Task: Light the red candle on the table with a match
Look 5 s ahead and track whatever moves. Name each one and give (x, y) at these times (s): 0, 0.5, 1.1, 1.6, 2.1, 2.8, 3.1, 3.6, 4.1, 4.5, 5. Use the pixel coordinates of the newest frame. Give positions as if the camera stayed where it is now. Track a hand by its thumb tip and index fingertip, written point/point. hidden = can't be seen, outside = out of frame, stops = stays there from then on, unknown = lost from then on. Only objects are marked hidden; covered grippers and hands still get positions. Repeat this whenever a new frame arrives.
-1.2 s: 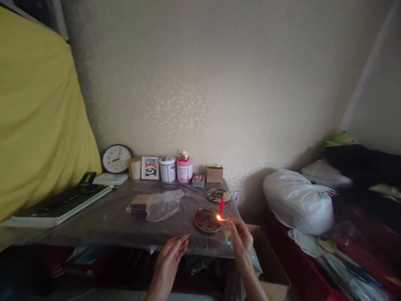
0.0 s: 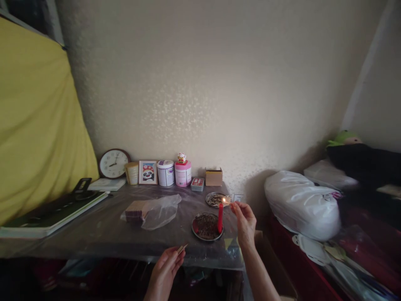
wooden match: (227, 203) (227, 204) (227, 203) (226, 204) (226, 204) (226, 204) (226, 204) (258, 199) (251, 208) (249, 214) (250, 214)
right hand: (234, 204)/(236, 205) (234, 207)/(235, 208) (233, 207)/(234, 209) (232, 207)/(233, 210) (232, 207)/(233, 210) (232, 208)/(232, 210) (233, 207)/(233, 210) (263, 202)/(257, 207) (262, 211)/(262, 215) (259, 215)/(260, 219) (254, 216)/(254, 216)

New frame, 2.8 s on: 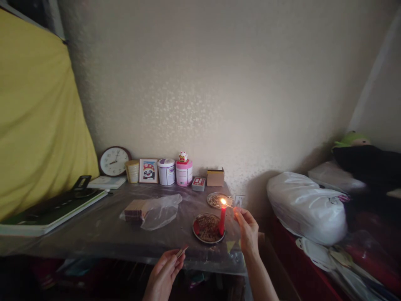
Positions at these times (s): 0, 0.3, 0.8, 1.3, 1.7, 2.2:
wooden match: (229, 206) (230, 206) (264, 202) (256, 210) (253, 216) (253, 216)
right hand: (236, 210)/(236, 212) (236, 209)/(237, 212) (269, 205)/(263, 210) (268, 214)/(267, 218) (264, 218)/(264, 222) (258, 219)/(258, 219)

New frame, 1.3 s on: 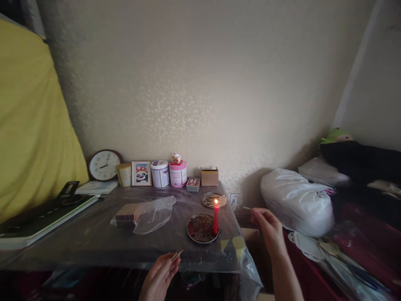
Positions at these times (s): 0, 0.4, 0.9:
right hand: (259, 212)/(259, 215) (256, 215)/(256, 219) (250, 216)/(251, 217)

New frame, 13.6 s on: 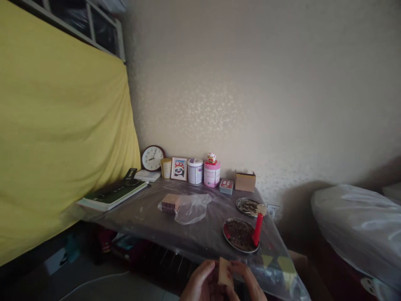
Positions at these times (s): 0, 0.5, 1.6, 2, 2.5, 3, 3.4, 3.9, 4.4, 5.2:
small brown matchbox: (225, 273) (223, 274) (225, 271) (225, 270) (223, 274) (230, 289) (227, 291) (225, 299) outside outside
left hand: (213, 259)/(223, 265) (216, 262)/(222, 263) (218, 263)/(224, 257) (219, 266)/(226, 258) (216, 265)/(225, 259) (223, 276)/(234, 275) (222, 277)/(235, 283) (223, 286)/(235, 289) (223, 288)/(234, 291) (225, 289)/(237, 295)

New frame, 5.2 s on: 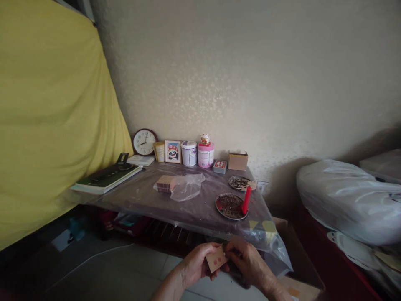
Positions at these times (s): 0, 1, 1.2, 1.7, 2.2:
wooden match: (224, 251) (226, 251) (226, 252) (226, 250) (229, 242)
left hand: (216, 247)/(226, 251) (214, 277)/(226, 248) (212, 281)/(227, 249) (214, 279)/(227, 252) (216, 271)/(225, 243)
right hand: (231, 252)/(227, 256) (230, 252)/(229, 258) (230, 251)/(228, 258) (230, 249)/(230, 257) (237, 242)/(232, 245)

